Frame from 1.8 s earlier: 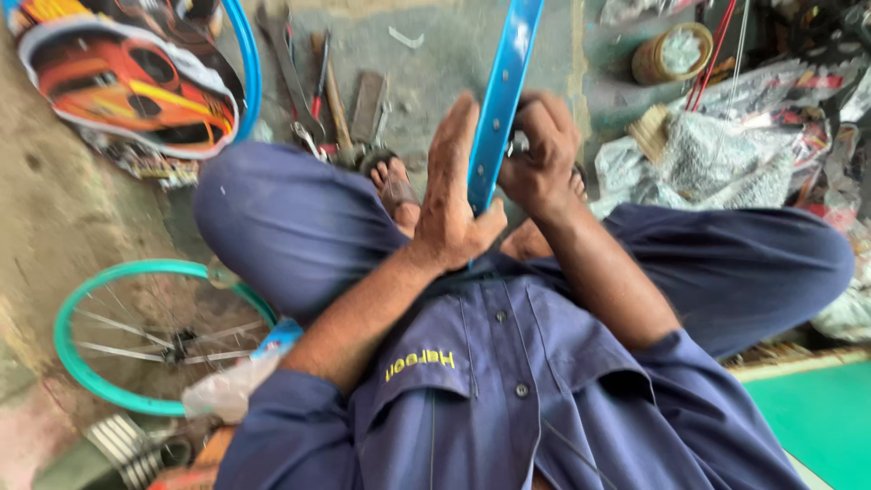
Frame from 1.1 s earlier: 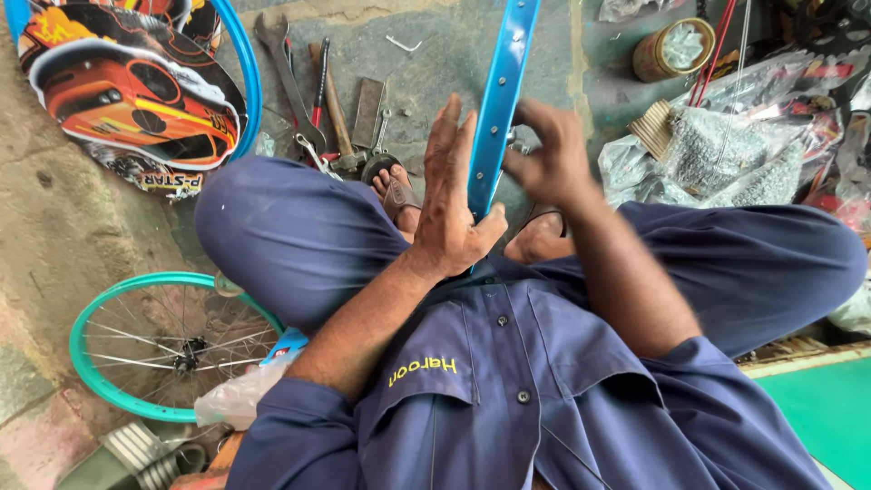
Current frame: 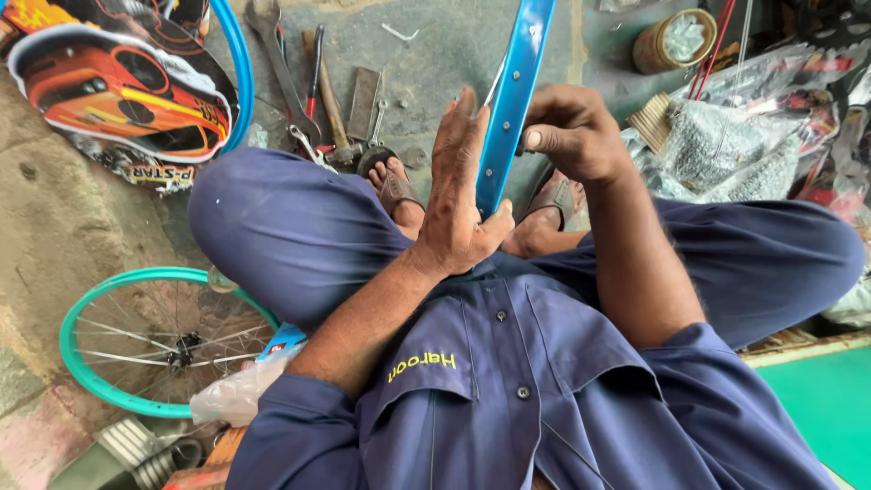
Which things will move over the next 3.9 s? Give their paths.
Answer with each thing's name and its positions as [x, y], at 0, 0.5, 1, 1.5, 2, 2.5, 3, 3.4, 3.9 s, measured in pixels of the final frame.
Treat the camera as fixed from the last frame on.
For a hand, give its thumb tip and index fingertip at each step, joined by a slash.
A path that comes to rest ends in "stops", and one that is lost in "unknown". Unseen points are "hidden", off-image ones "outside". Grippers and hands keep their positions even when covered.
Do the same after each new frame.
blue spoked bicycle wheel: [509, 117] [513, 103] [504, 108] [488, 141] [493, 117] [489, 120] [503, 114] [507, 113] [506, 125]
left hand: [505, 202]/[479, 112] [506, 201]/[481, 109] [504, 194]/[476, 107] [532, 95]/[489, 1] [490, 187]/[459, 102] [488, 191]/[461, 107] [501, 193]/[474, 107] [503, 189]/[477, 104] [509, 194]/[480, 102]
right hand: [526, 140]/[517, 124] [496, 142]/[491, 118] [514, 139]/[488, 122] [512, 108]/[503, 105] [501, 119]/[491, 108] [492, 129]/[504, 119] [521, 141]/[515, 122] [497, 133]/[513, 120] [496, 135]/[495, 104]

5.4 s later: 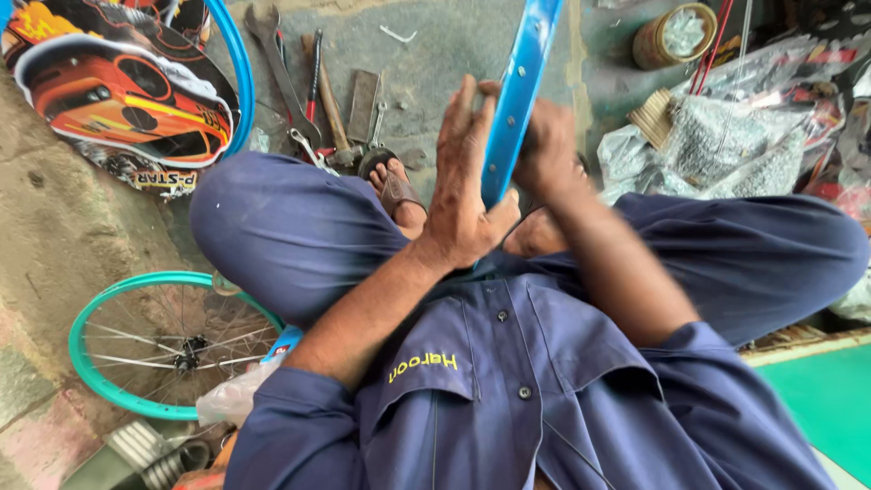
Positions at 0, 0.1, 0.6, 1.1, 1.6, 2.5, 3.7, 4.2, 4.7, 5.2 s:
blue spoked bicycle wheel: [512, 114] [519, 109] [504, 116] [508, 114] [481, 138] [482, 112] [485, 132] [477, 137] [483, 138] [483, 116]
left hand: [508, 191]/[484, 99] [512, 196]/[487, 107] [505, 188]/[479, 98] [509, 192]/[481, 102] [524, 97]/[496, 4] [479, 200]/[452, 110] [491, 195]/[461, 101] [479, 188]/[446, 98] [488, 189]/[445, 93] [488, 198]/[451, 100]
right hand: [491, 137]/[492, 115] [489, 128]/[493, 98] [491, 148]/[499, 109] [503, 112]/[522, 102] [493, 133]/[494, 119] [470, 131]/[486, 123] [464, 133]/[461, 108] [470, 118]/[492, 113] [493, 116]/[469, 95] [492, 134]/[487, 110]

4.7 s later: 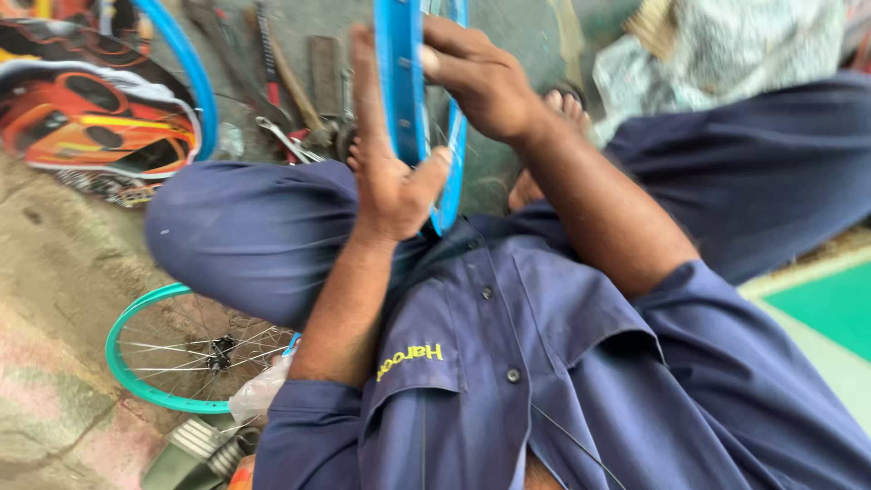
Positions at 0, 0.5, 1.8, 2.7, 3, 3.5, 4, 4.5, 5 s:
blue spoked bicycle wheel: [419, 93] [415, 66] [403, 52] [399, 74] [400, 67] [404, 69] [399, 66] [408, 63] [402, 70]
small metal spoke wrench: hidden [447, 67] [436, 56] [436, 25] hidden hidden hidden hidden hidden
left hand: [440, 150]/[358, 52] [441, 161]/[363, 60] [434, 150]/[338, 56] [415, 95]/outside [432, 151]/[351, 57] [431, 156]/[351, 67] [425, 149]/[349, 59] [437, 155]/[359, 62] [431, 154]/[358, 62]
right hand: [423, 64]/[394, 44] [437, 82]/[425, 55] [420, 72]/[410, 46] [447, 35]/[436, 29] [421, 83]/[419, 65] [435, 78]/[418, 52] [414, 76]/[405, 43] [437, 79]/[404, 52] [409, 85]/[414, 58]

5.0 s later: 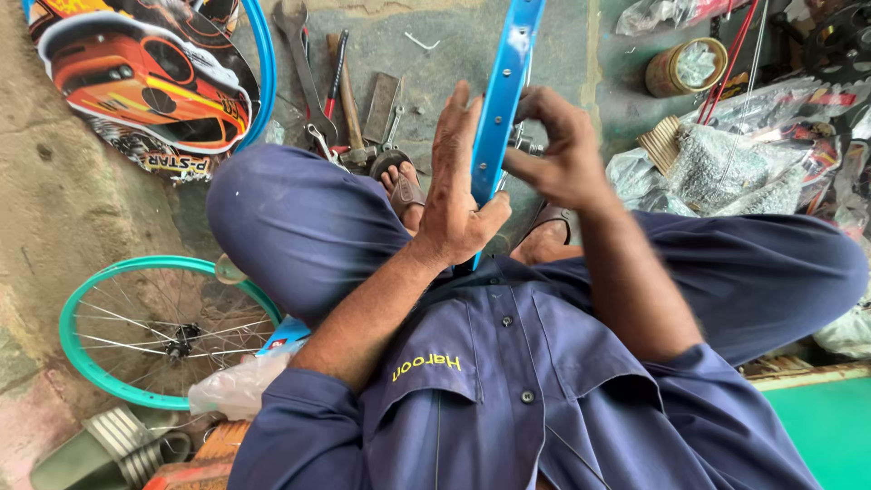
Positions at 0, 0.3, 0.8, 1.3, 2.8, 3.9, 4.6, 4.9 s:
blue spoked bicycle wheel: [498, 120] [517, 123] [503, 122] [504, 124] [517, 129] [508, 126] [502, 124] [505, 120]
left hand: [495, 193]/[474, 102] [507, 202]/[491, 112] [503, 191]/[480, 102] [506, 196]/[485, 108] [515, 195]/[493, 105] [520, 180]/[485, 86] [500, 193]/[476, 113] [495, 190]/[477, 107]
right hand: [497, 133]/[509, 114] [530, 143]/[513, 117] [487, 141]/[485, 119] [506, 154]/[493, 122] [491, 125]/[498, 97] [525, 127]/[511, 114] [508, 135]/[493, 133] [489, 148]/[506, 137]

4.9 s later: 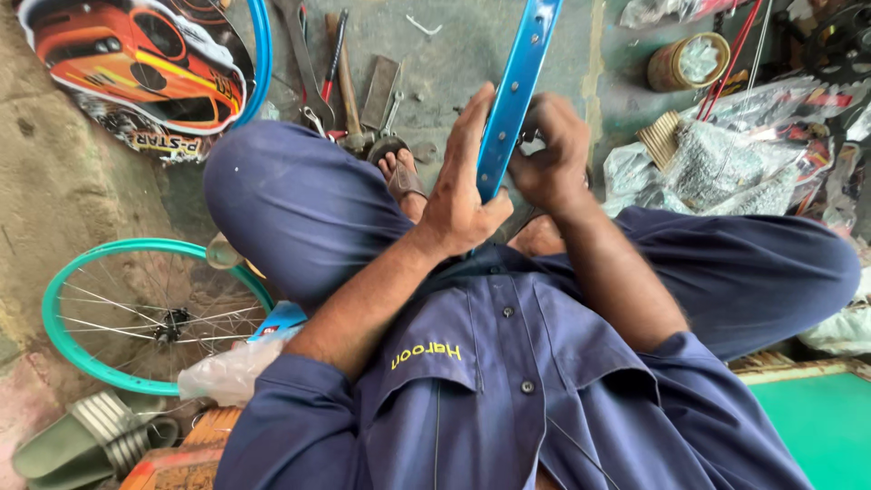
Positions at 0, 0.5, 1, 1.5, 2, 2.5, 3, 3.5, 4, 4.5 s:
blue spoked bicycle wheel: [509, 112] [509, 115] [510, 112] [509, 108] [512, 111] [509, 118] [498, 121] [519, 121] [518, 125] [532, 128]
left hand: [496, 183]/[483, 96] [494, 196]/[486, 96] [493, 189]/[489, 93] [491, 190]/[489, 92] [495, 191]/[493, 94] [497, 185]/[492, 84] [522, 164]/[479, 54] [505, 213]/[488, 127] [506, 206]/[495, 119] [511, 216]/[510, 129]
right hand: [492, 140]/[509, 130] [512, 153]/[528, 134] [514, 159]/[496, 137] [521, 147]/[511, 120] [504, 154]/[508, 125] [513, 157]/[498, 121] [512, 133]/[511, 118] [528, 128]/[530, 109] [510, 98]/[536, 103] [555, 126]/[544, 99]

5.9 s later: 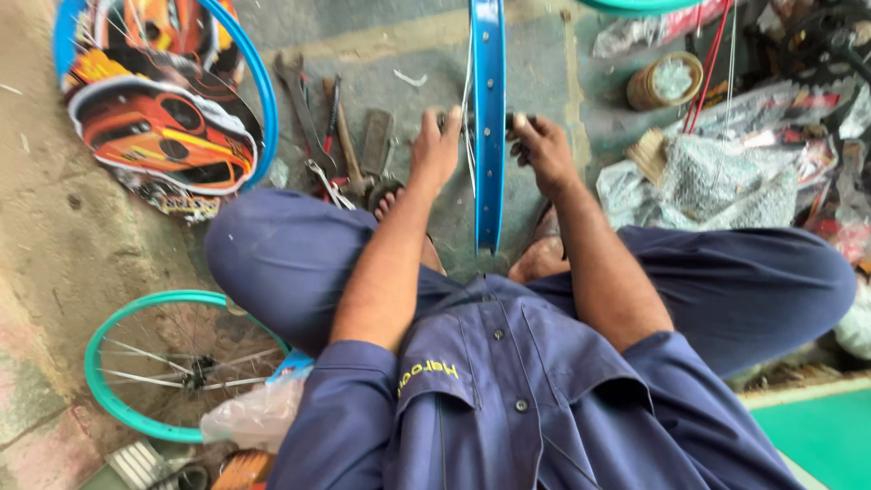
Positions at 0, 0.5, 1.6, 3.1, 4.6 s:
blue spoked bicycle wheel: [487, 125] [499, 103] [493, 92] [483, 112] [476, 118]
small metal spoke wrench: hidden hidden hidden [547, 80] [492, 122]
left hand: [458, 108]/[442, 107] [458, 104]/[464, 115] [487, 64]/[480, 13] [490, 150]/[489, 68] [495, 162]/[469, 60]
right hand: [520, 118]/[513, 125] [530, 94]/[526, 97] [687, 25]/[688, 30] [536, 77]/[546, 79] [481, 140]/[489, 122]

